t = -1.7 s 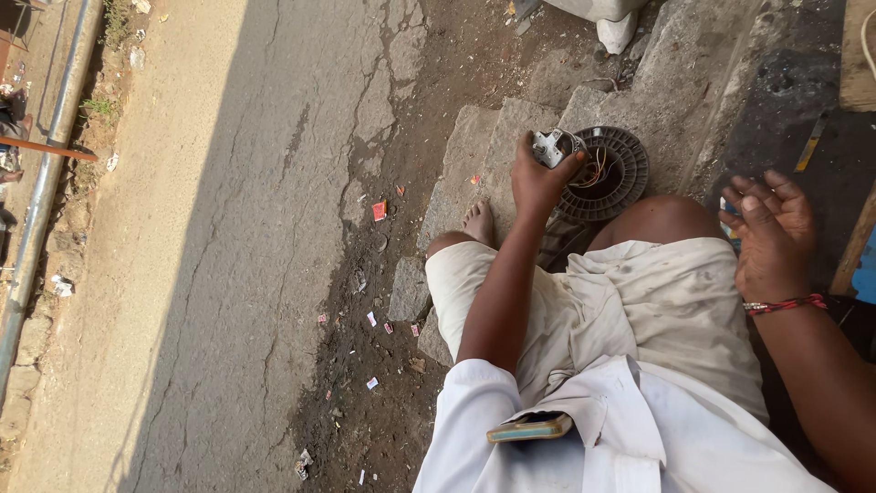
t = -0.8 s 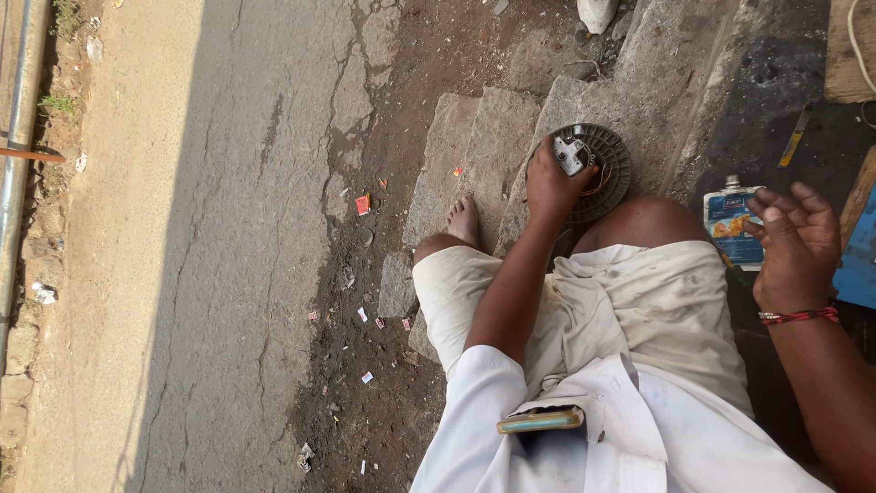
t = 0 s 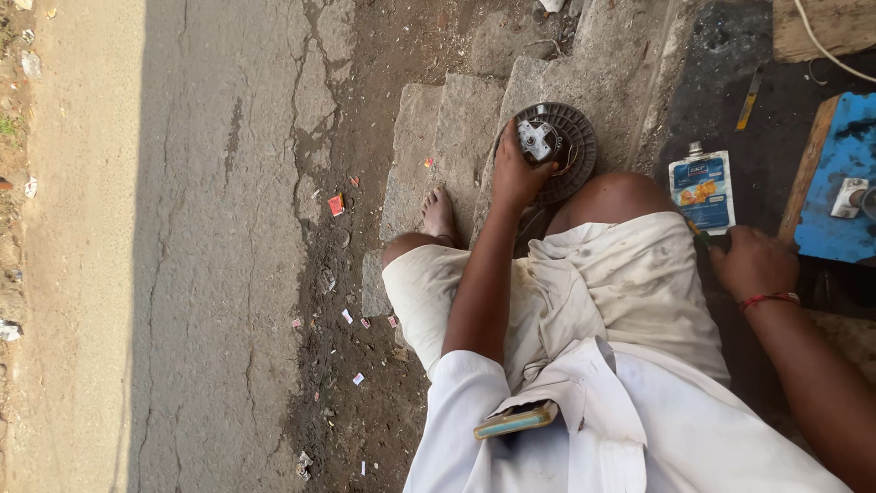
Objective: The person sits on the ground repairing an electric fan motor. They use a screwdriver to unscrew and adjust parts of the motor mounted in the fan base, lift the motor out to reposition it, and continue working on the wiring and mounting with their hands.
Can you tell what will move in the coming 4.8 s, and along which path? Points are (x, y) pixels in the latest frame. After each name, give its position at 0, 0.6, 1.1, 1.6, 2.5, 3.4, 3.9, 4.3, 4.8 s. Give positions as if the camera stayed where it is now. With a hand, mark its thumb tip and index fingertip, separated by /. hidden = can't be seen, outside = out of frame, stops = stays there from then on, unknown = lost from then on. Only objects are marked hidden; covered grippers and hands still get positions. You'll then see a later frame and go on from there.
green-handled screwdriver: (706, 240) (708, 246) (634, 151) (551, 137) (541, 140) (535, 141) hidden hidden hidden
right hand: (712, 249)/(733, 241) (709, 257)/(728, 251) (657, 165)/(659, 144) (574, 133)/(565, 124) (562, 130)/(552, 129) (552, 132)/(544, 129) (545, 140)/(542, 141) (544, 137)/(545, 135) (552, 123)/(558, 118)

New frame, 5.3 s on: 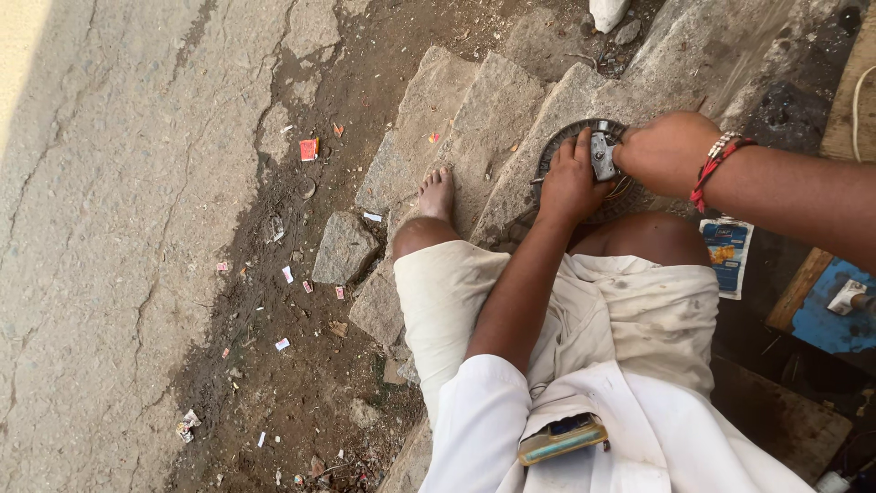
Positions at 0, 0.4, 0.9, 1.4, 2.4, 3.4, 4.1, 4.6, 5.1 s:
green-handled screwdriver: hidden hidden hidden (654, 148) (626, 120) hidden hidden (627, 124) (594, 137)
left hand: (611, 187)/(582, 127) (613, 185)/(582, 126) (613, 186)/(582, 128) (615, 189)/(580, 126) (614, 186)/(582, 125) (615, 181)/(583, 124) (615, 180)/(585, 125) (609, 193)/(577, 126) (579, 199)/(550, 149)
right hand: (643, 164)/(645, 161) (643, 167)/(643, 167) (649, 150)/(659, 143) (667, 156)/(683, 135) (649, 106)/(639, 106) (632, 105)/(628, 106) (636, 109)/(632, 107) (639, 118)/(636, 109) (608, 142)/(610, 123)

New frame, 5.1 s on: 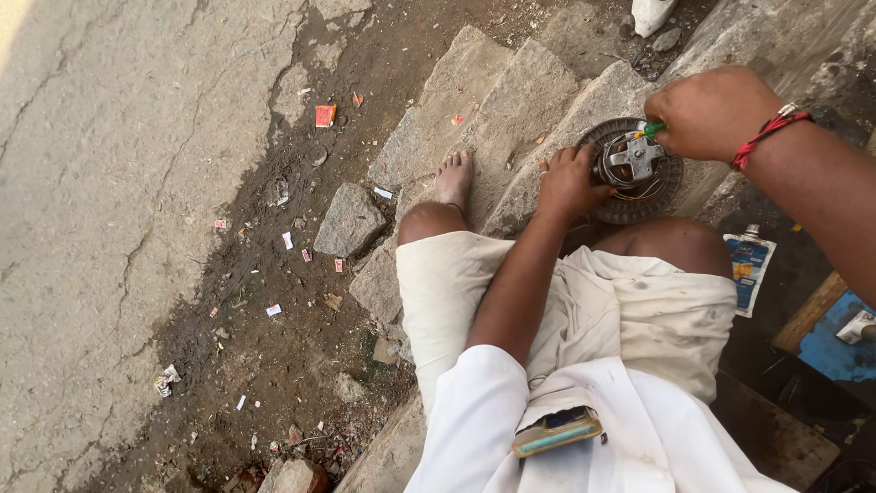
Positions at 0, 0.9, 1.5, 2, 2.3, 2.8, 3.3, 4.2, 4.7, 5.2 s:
green-handled screwdriver: (646, 131) hidden hidden hidden hidden (618, 134) (642, 136) hidden hidden hidden
right hand: (662, 138)/(665, 119) (645, 120)/(633, 118) (631, 125)/(618, 124) (639, 132)/(628, 130) (637, 129)/(628, 127) (637, 128)/(624, 122) (658, 147)/(660, 129) (659, 186)/(649, 185) (659, 189)/(655, 187) (652, 194)/(641, 190)

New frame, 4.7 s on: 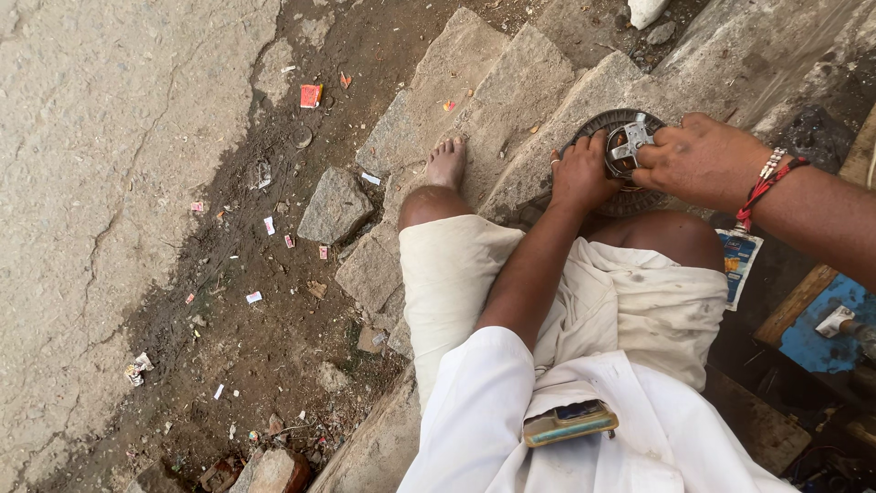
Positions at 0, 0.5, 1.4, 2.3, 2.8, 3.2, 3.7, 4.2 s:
metal electric fan motor: (632, 147) (631, 145) (637, 149) (637, 145) (635, 146) (636, 146) (650, 149) (652, 152)
green-handled screwdriver: hidden hidden hidden hidden hidden hidden (807, 272) (751, 337)
left hand: (621, 187)/(601, 130) (623, 187)/(601, 131) (633, 186)/(617, 141) (632, 183)/(614, 134) (637, 185)/(611, 135) (628, 186)/(611, 138) (646, 192)/(624, 111) (647, 192)/(623, 114)
right hand: (667, 181)/(662, 179) (659, 186)/(647, 182) (658, 182)/(650, 178) (659, 173)/(654, 173) (659, 173)/(653, 172) (665, 165)/(657, 165) (801, 286)/(816, 281) (734, 346)/(751, 338)

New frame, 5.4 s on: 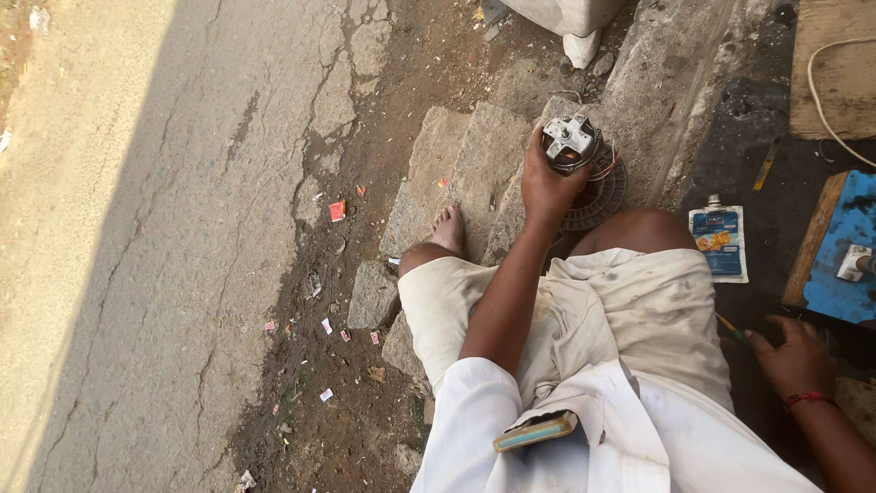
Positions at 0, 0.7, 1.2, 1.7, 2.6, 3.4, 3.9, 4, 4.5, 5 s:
metal electric fan motor: (569, 142) (582, 188) (547, 191) (537, 192) (570, 198) (574, 196) stops
left hand: (589, 167)/(536, 128) (596, 221)/(541, 160) (548, 221)/(515, 175) (511, 218)/(526, 188) (552, 213)/(550, 184) (561, 217)/(555, 178) (562, 222)/(559, 182) stops
right hand: (746, 329)/(768, 318) (723, 305)/(744, 296) (712, 274)/(729, 263) (668, 269)/(672, 243) (657, 252)/(663, 235) (662, 255)/(653, 237) (659, 255)/(664, 253) (660, 243)/(647, 256) (658, 261)/(674, 254) (656, 271)/(669, 247)

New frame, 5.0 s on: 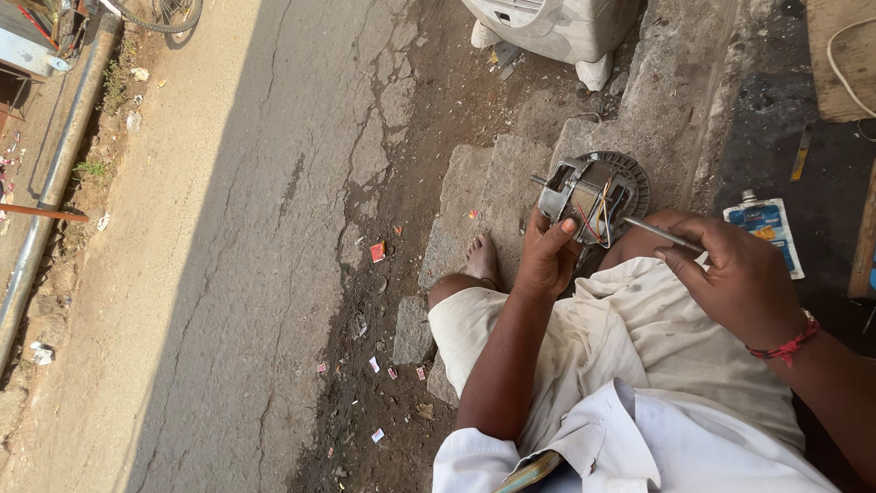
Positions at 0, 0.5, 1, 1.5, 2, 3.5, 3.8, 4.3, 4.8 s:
metal electric fan motor: (582, 201) (584, 202) (584, 204) (580, 203) (574, 198) (567, 169) (574, 161) (561, 154) (618, 153)
left hand: (569, 222)/(569, 186) (570, 226)/(570, 190) (571, 225)/(571, 191) (562, 221)/(567, 195) (538, 213)/(576, 183) (592, 187)/(535, 163) (598, 176)/(540, 155) (574, 161)/(531, 156) (598, 163)/(616, 154)
right hand: (667, 259)/(677, 235) (672, 240)/(666, 262) (672, 256)/(688, 250) (689, 235)/(664, 265) (676, 260)/(656, 240) (765, 250)/(774, 224) (795, 252)/(811, 236) (762, 240)/(767, 219) (645, 200)/(663, 142)

